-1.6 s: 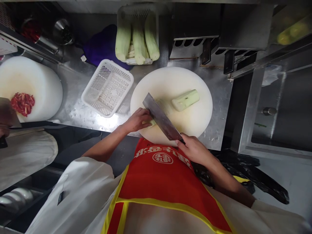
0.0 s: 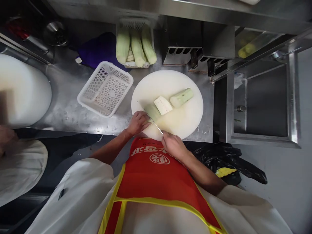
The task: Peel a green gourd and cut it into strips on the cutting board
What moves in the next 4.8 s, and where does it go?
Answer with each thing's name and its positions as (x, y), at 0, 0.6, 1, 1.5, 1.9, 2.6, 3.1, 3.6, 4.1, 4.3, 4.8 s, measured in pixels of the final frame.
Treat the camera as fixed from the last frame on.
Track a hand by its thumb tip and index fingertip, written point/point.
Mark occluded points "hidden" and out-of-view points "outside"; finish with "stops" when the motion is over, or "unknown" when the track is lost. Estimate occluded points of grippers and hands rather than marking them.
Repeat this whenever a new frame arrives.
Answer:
steel cleaver: (152, 120) (155, 113) (161, 107) (168, 106) (190, 126) (173, 139) (172, 138) (169, 137) (162, 137) (160, 141) (152, 139)
pale green gourd piece: (148, 117) (145, 118) (144, 115) (146, 116) (155, 121) (158, 123) (158, 124) (157, 124) (155, 123) stops
left hand: (150, 123)/(150, 119) (150, 122)/(146, 114) (150, 117)/(146, 111) (145, 120)/(145, 116) (155, 120)/(153, 120) (157, 122)/(156, 123) (157, 122)/(156, 123) (158, 122)/(156, 124) (155, 121)/(155, 122) (155, 120)/(154, 123) (153, 122)/(150, 125)
right hand: (165, 140)/(163, 137) (168, 132)/(166, 133) (172, 126)/(171, 128) (176, 130)/(178, 133) (184, 148)/(183, 151) (165, 153)/(167, 159) (163, 153)/(166, 158) (160, 153)/(163, 158) (156, 154)/(159, 156) (154, 158)/(158, 160) (151, 154)/(153, 155)

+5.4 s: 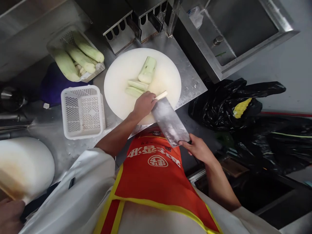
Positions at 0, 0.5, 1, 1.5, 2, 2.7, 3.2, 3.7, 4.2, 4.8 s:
steel cleaver: (171, 122) (192, 108) (182, 95) (177, 101) (178, 98) (180, 93) (181, 96) (177, 101) (175, 101) (172, 106)
pale green gourd piece: (145, 112) (146, 111) (133, 108) (124, 104) (118, 102) stops
pale green gourd slice: (134, 92) (134, 92) (134, 92) (134, 92) (135, 94) (152, 108) (158, 108) (159, 108) stops
thin whitish gourd strip: (161, 96) (169, 80) stops
left hand: (155, 99)/(155, 100) (144, 115)/(144, 112) (127, 115)/(129, 110) (131, 106)/(119, 103) (134, 99)/(133, 91) (150, 108)/(146, 106) (154, 112)/(152, 110) (155, 112)/(155, 112) stops
right hand: (178, 142)/(184, 143) (200, 128)/(205, 131) (200, 106)/(202, 107) (198, 104)/(201, 105) (200, 101)/(199, 104) (203, 98)/(203, 98) (198, 105)/(200, 103) (194, 110)/(196, 108) (192, 110)/(195, 108) (190, 114)/(193, 112)

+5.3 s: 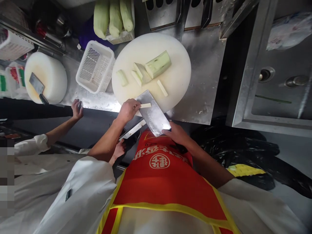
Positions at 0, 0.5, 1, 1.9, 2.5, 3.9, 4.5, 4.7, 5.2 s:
steel cleaver: (155, 116) (152, 105) (203, 108) (177, 112) (179, 107) (169, 112) (165, 109) (164, 111) (156, 111)
pale green gourd slice: (143, 107) (136, 100) (128, 93) stops
pale green gourd slice: (137, 78) (137, 78) (137, 78) (142, 86) (152, 94) (153, 99) (150, 101) (149, 100) (147, 103)
left hand: (140, 106)/(140, 107) (141, 98)/(141, 98) (161, 91)/(162, 86) (142, 89)/(143, 83) (150, 98)/(152, 96) (150, 98)/(150, 100) (143, 101)/(144, 103) stops
right hand: (162, 129)/(165, 128) (161, 122)/(163, 120) (198, 131)/(207, 135) (188, 133)/(190, 132) (187, 127)/(191, 127) (176, 130)/(180, 131) (173, 129)/(177, 129) (171, 129)/(175, 129) (165, 127)/(168, 127)

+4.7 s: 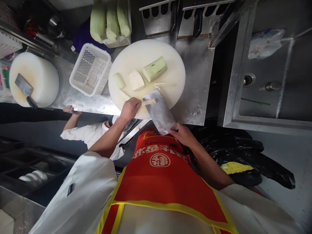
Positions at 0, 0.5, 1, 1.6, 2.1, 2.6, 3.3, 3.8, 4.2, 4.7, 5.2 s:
steel cleaver: (160, 113) (153, 114) (174, 116) (186, 116) (176, 119) (175, 120) (174, 119) (171, 117) (168, 116) (166, 117) (164, 114)
pale green gourd piece: (119, 81) (119, 81) (119, 81) (119, 81) (119, 81) (119, 81) (119, 81) (119, 81) (119, 81) (119, 81) (110, 73)
pale green gourd slice: (125, 96) (125, 96) (125, 96) (125, 96) (125, 96) (126, 97) (115, 87) (130, 98) (130, 98) (134, 98) (121, 83)
pale green gourd slice: (146, 103) (144, 106) (147, 104) (150, 103) (124, 102) (119, 96) (114, 89) (130, 105) (134, 105) (136, 103) (122, 87)
thin whitish gourd strip: hidden (149, 103) (158, 87) stops
left hand: (140, 104)/(142, 105) (141, 106)/(142, 107) (149, 90)/(151, 92) (151, 107)/(148, 106) (122, 97)/(122, 102) (127, 96)/(117, 91) (119, 89)/(115, 85) (118, 101)/(115, 95) (132, 110)/(132, 104) (131, 105)/(133, 99) (116, 86)/(124, 81)
right hand: (168, 130)/(172, 130) (162, 129)/(165, 129) (183, 136)/(186, 135) (190, 138)/(194, 139) (185, 139)/(186, 137) (184, 138)/(186, 138) (183, 138)/(184, 137) (181, 136)/(183, 134) (179, 134)/(181, 134) (176, 133)/(178, 132) (171, 131)/(174, 130)

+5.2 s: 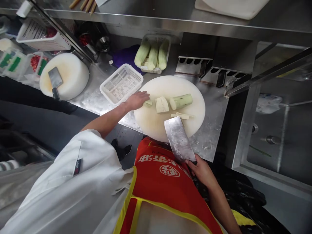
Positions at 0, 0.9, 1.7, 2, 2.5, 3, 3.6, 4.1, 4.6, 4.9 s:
steel cleaver: (179, 140) (174, 143) (185, 133) (184, 129) (173, 121) (160, 118) (156, 115) stops
pale green gourd piece: (140, 91) (130, 79) stops
pale green gourd slice: (149, 102) hidden (130, 82) stops
pale green gourd slice: (147, 105) hidden (127, 85) stops
thick gourd slab: (162, 105) (162, 105) (164, 105) (156, 110) (152, 113) (150, 115) stops
left hand: (142, 103)/(150, 100) (128, 80)/(132, 78) (160, 107)/(168, 100) (153, 110)/(158, 107) (146, 119)/(150, 115) (148, 119)/(152, 115) (147, 119)/(151, 116) stops
right hand: (186, 160)/(187, 160) (170, 163)/(176, 171) (188, 153)/(188, 155) (193, 149)/(191, 151) (181, 141)/(180, 138) (169, 138)/(168, 140) stops

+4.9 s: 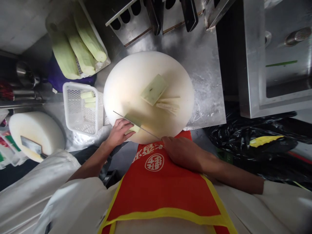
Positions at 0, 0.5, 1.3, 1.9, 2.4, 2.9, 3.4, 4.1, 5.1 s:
steel cleaver: (138, 125) (138, 125) (131, 120) (132, 129) (134, 132) (131, 133) (130, 132) (127, 117) (180, 131)
thick gourd slab: (134, 125) (135, 125) (135, 126) (136, 124) (134, 125) (135, 125) (135, 124) (131, 127) (146, 117)
left hand: (134, 131)/(134, 126) (134, 132)/(134, 126) (135, 132)/(134, 126) (136, 130)/(135, 126) (136, 130)/(136, 126) (135, 130)/(135, 129) (135, 129)/(134, 129) (121, 121)/(122, 119) (145, 114)/(146, 110)
right hand: (167, 146)/(165, 148) (166, 145)/(166, 148) (157, 138)/(154, 137) (157, 153)/(154, 147) (157, 155)/(156, 151) (157, 157)/(153, 151) (156, 156)/(153, 149) (146, 141)/(146, 137) (193, 157)/(194, 158)

